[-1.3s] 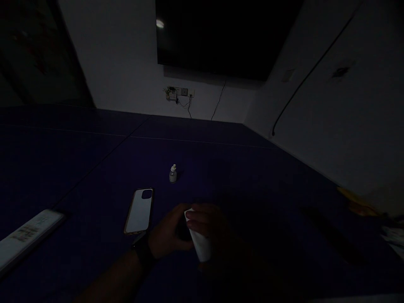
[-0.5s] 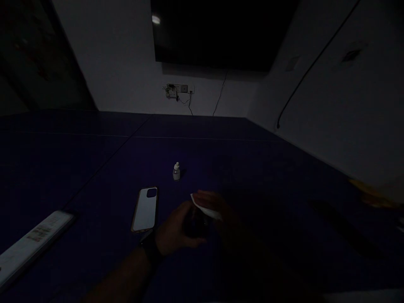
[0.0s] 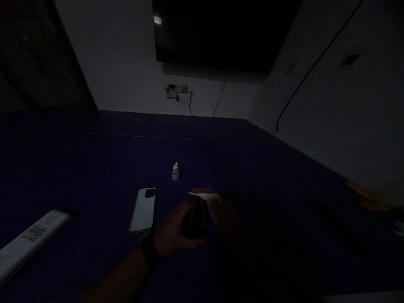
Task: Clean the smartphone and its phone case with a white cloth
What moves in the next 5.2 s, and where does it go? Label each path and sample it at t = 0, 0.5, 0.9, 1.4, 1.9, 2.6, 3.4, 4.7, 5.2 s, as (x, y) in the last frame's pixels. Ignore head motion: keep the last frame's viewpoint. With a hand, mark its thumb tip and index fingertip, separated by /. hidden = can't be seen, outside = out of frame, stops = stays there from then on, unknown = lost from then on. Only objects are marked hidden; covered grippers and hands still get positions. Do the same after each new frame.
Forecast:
dark blue smartphone: (198, 220) (189, 225) (200, 227) (202, 223) (199, 227) (199, 230) (199, 229) (196, 225) (194, 228)
white cloth: (207, 200) (206, 231) (203, 195) (203, 195) (199, 213) (200, 209) (203, 211) (199, 232) (196, 237)
left hand: (203, 246)/(201, 209) (203, 242)/(200, 209) (205, 230)/(193, 197) (207, 234)/(194, 198) (202, 224)/(193, 198) (203, 230)/(192, 198) (203, 234)/(193, 199) (195, 208)/(194, 200) (193, 207)/(193, 201)
right hand: (211, 200)/(196, 193) (212, 252)/(196, 227) (203, 199)/(194, 190) (201, 197)/(194, 192) (205, 221)/(192, 209) (206, 219)/(192, 206) (208, 222)/(194, 210) (208, 254)/(191, 234) (204, 257)/(188, 237)

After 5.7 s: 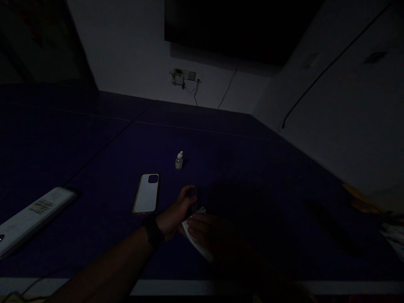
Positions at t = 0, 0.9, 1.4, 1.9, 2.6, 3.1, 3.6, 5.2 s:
dark blue smartphone: (196, 207) (196, 213) (196, 217) (198, 219) (196, 223) (194, 218) (195, 213) (195, 212)
white cloth: (196, 237) (199, 229) (202, 225) (205, 191) (201, 208) (198, 229) (194, 249) (192, 240)
left hand: (198, 195)/(197, 190) (199, 199)/(199, 192) (202, 200)/(200, 192) (206, 219)/(199, 191) (206, 225)/(200, 193) (199, 194)/(200, 194) stops
right hand: (202, 249)/(187, 233) (204, 247)/(190, 232) (206, 241)/(194, 222) (208, 199)/(197, 186) (206, 223)/(195, 206) (201, 245)/(188, 230) (192, 267)/(182, 257) (196, 256)/(184, 239)

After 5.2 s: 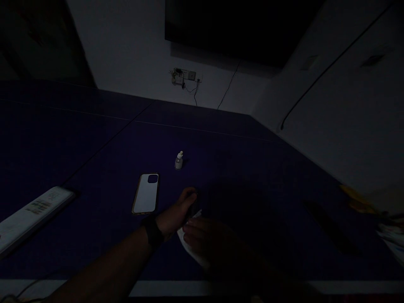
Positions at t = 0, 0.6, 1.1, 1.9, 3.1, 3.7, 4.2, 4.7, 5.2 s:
dark blue smartphone: (194, 212) (195, 224) (198, 214) (197, 216) (197, 225) (201, 213) (196, 207) (197, 209) (197, 212)
white cloth: (191, 241) (201, 198) (196, 251) (237, 179) (211, 185) (210, 187) (206, 186) (208, 184) (209, 182)
left hand: (196, 192)/(199, 193) (193, 191)/(203, 197) (200, 197)/(199, 195) (203, 220)/(200, 190) (190, 197)/(209, 206) (193, 190)/(202, 193) (196, 213)/(184, 175) (189, 242)/(194, 181) (187, 240)/(195, 183)
right hand: (196, 256)/(184, 240) (204, 208)/(193, 191) (199, 271)/(187, 254) (241, 181)/(228, 171) (212, 180)/(207, 189) (205, 183)/(201, 188) (201, 181)/(196, 186) unknown

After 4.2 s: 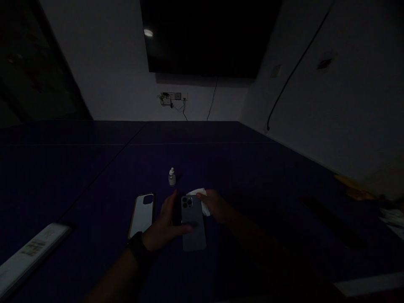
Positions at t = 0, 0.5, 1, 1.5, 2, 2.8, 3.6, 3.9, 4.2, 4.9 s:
white cloth: (201, 199) (202, 196) (204, 193) (199, 205) (198, 206) (201, 215) (201, 212) (200, 212) (202, 213) (198, 212)
left hand: (191, 228)/(178, 191) (190, 262)/(187, 195) (188, 260)/(189, 197) (191, 247)/(205, 229) (191, 256)/(208, 237) (188, 261)/(191, 214) (191, 264)/(184, 201) stops

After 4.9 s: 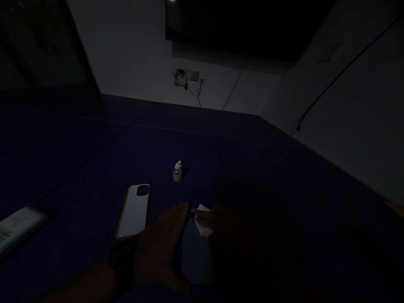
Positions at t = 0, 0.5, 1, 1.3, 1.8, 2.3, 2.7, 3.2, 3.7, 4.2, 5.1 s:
white cloth: (204, 221) (205, 211) (209, 216) (211, 214) (205, 216) (211, 211) (213, 212) (205, 214) (209, 212) (202, 213) (200, 212)

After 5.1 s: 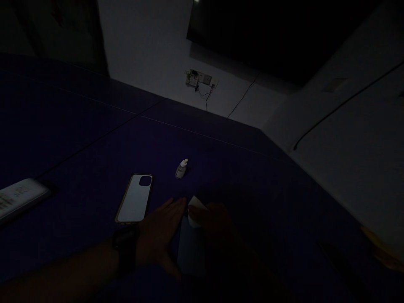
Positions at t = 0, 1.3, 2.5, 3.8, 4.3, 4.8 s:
left hand: (181, 287)/(191, 202) (183, 279)/(191, 202) (183, 277)/(189, 199) (183, 275)/(187, 201) (181, 283)/(182, 212) (182, 272)/(183, 213)

